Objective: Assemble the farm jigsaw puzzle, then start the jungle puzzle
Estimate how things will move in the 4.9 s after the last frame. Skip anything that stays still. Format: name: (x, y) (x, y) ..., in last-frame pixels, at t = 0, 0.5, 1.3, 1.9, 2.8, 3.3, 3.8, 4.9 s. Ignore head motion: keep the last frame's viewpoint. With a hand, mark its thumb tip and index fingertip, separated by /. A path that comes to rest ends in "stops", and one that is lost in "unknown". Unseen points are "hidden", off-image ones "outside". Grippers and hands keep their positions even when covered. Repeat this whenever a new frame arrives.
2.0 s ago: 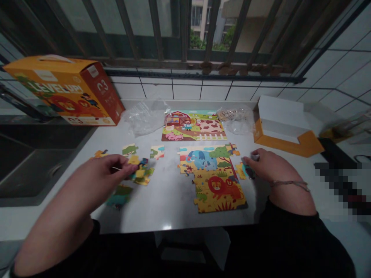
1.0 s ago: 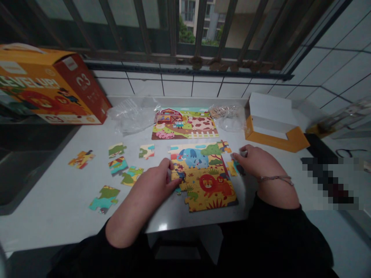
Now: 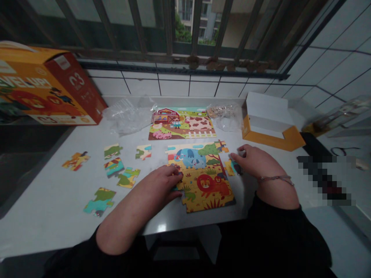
explorer jigsaw piece: (180, 181) (182, 179) hidden hidden (179, 173) stops
orange giraffe jigsaw piece: (77, 161) (77, 161) (77, 161) (77, 161) (77, 161) (76, 162) (82, 153) (88, 159)
yellow tree-trunk jigsaw piece: (222, 146) (222, 146) (225, 146) (235, 145) stops
left hand: (179, 192)/(182, 183) (177, 191)/(183, 182) (178, 185)/(182, 185) (179, 184)/(184, 182) (119, 157)/(122, 151) (92, 160)/(75, 166) (75, 150)/(69, 151) unknown
right hand: (232, 154)/(239, 152) (232, 154)/(240, 152) (235, 151)/(230, 146) (233, 153)/(233, 153) (238, 152)/(233, 151) (235, 153)/(233, 154) (258, 149)/(251, 148) (242, 149)/(243, 152)

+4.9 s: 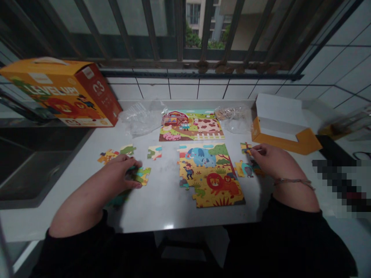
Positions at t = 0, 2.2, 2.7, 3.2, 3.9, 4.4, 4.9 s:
river and plant jigsaw piece: hidden hidden (154, 170) (158, 179) (144, 180) stops
pale sky jigsaw piece: (155, 153) (155, 153) (155, 153) (155, 153) (155, 153) (170, 150) (176, 150)
right hand: (252, 151)/(253, 155) (194, 197)/(192, 196) (194, 193)/(196, 195) (196, 188)/(198, 189) (197, 186)/(197, 183) (197, 183)/(196, 180) (196, 183)/(196, 180)

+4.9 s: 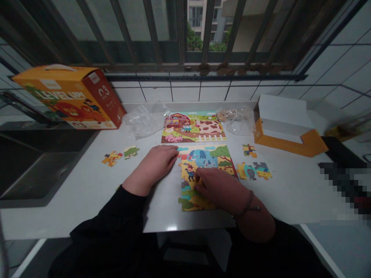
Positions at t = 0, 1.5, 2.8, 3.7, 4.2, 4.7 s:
orange giraffe jigsaw piece: (112, 158) (112, 158) (112, 158) (115, 157) (118, 160) (170, 167)
green treetop jigsaw piece: (132, 152) (135, 151) (167, 153) stops
left hand: (176, 157)/(179, 157) (132, 157)/(134, 151) (163, 157)/(170, 154) (116, 158)/(117, 152) (122, 160)/(115, 159) (173, 166)/(171, 159)

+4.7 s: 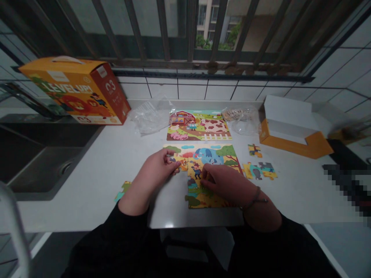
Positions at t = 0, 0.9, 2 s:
orange giraffe jigsaw piece: (179, 164) (184, 164) (191, 164)
left hand: (180, 163)/(177, 157) (184, 168)/(185, 166) (185, 168)/(191, 165)
right hand: (204, 181)/(206, 179) (204, 180)/(206, 179) (262, 156)/(264, 154)

